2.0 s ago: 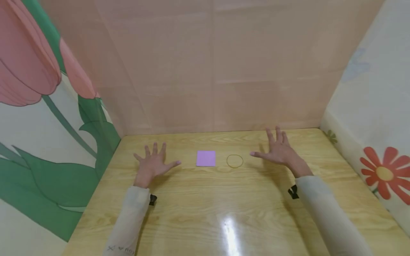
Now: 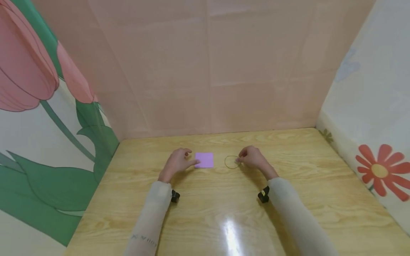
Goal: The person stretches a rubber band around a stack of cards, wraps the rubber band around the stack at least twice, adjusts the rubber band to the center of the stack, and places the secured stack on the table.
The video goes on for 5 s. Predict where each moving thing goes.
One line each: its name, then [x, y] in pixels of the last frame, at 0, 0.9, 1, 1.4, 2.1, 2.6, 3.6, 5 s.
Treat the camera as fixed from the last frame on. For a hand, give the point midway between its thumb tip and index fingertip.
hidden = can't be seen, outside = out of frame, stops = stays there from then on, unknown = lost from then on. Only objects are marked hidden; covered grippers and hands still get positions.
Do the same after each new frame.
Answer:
stack of purple square cards: [204, 160] [204, 160] [204, 160] [204, 160] [204, 160] [205, 160] [204, 160] [212, 164]
left hand: [203, 156] [208, 159] [208, 160] [210, 159] stops

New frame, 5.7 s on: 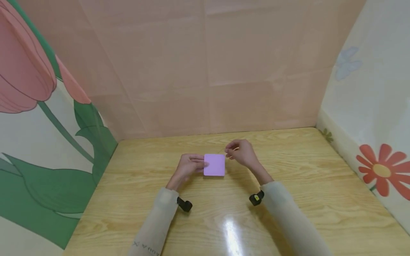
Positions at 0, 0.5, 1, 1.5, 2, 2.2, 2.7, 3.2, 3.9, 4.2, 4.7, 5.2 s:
stack of purple square cards: [215, 165] [214, 163] [213, 161] [209, 157] [209, 157] [209, 157] [209, 154] [207, 153] stops
yellow rubber band: [226, 158] [223, 158] [220, 159] [216, 156] stops
left hand: [213, 162] [213, 161] [213, 159] [210, 157] [210, 157] [210, 156] [209, 154] [208, 153] stops
right hand: [233, 150] [230, 152] [230, 155] [227, 160] [228, 162] [228, 162] [228, 164] [229, 165] [229, 170] [228, 172] [226, 170] [223, 175]

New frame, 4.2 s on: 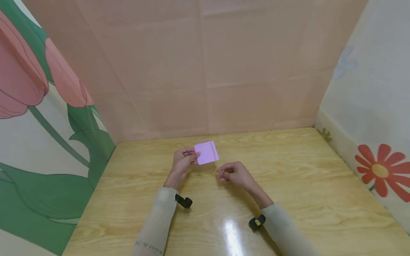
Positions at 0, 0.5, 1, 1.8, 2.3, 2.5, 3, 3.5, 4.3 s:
stack of purple square cards: [206, 153] [206, 153] [207, 153] [209, 152] [208, 150] [208, 150] [208, 151] [212, 157] [217, 169]
yellow rubber band: [215, 157] [214, 156] [214, 157] [215, 154] [217, 148] [217, 148] [215, 149] [221, 156] [227, 169]
left hand: [206, 153] [206, 152] [206, 153] [209, 154] [208, 151] [207, 151] [207, 152] [211, 156] [215, 168]
right hand: [227, 174] [226, 172] [222, 177] [219, 170] [224, 161] [223, 162] [230, 158] [232, 165] [233, 160]

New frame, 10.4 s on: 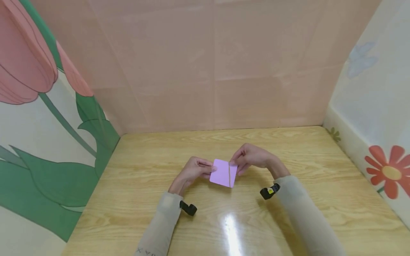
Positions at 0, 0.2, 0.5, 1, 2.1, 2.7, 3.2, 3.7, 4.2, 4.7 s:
stack of purple square cards: [224, 174] [224, 173] [223, 174] [225, 175] [222, 167] [219, 161] [220, 163] [223, 158] [230, 152] [231, 151]
yellow rubber band: [229, 174] [229, 175] [228, 175] [229, 175] [227, 167] [224, 161] [224, 163] [228, 158] [234, 152] [236, 152]
left hand: [223, 169] [223, 169] [223, 170] [225, 170] [221, 164] [218, 159] [219, 160] [223, 158] [243, 164] [249, 165]
right hand: [239, 166] [238, 166] [234, 165] [232, 165] [238, 156] [239, 157] [238, 160] [241, 156] [248, 150] [249, 150]

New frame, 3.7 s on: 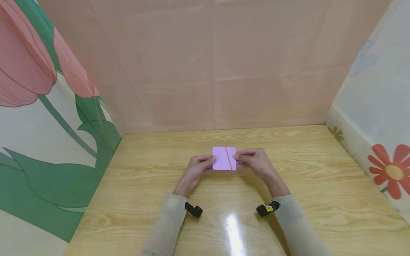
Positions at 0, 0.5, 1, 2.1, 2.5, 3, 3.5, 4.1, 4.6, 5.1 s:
stack of purple square cards: [224, 159] [231, 152] [233, 151] [235, 150] [236, 150] [237, 150] stops
yellow rubber band: [229, 159] [235, 153] stops
left hand: [224, 159] [244, 165] [251, 166] [246, 162] [249, 163] [248, 163] [245, 161] stops
right hand: [242, 156] [249, 150] [251, 150] [254, 150] [254, 150] [254, 151] stops

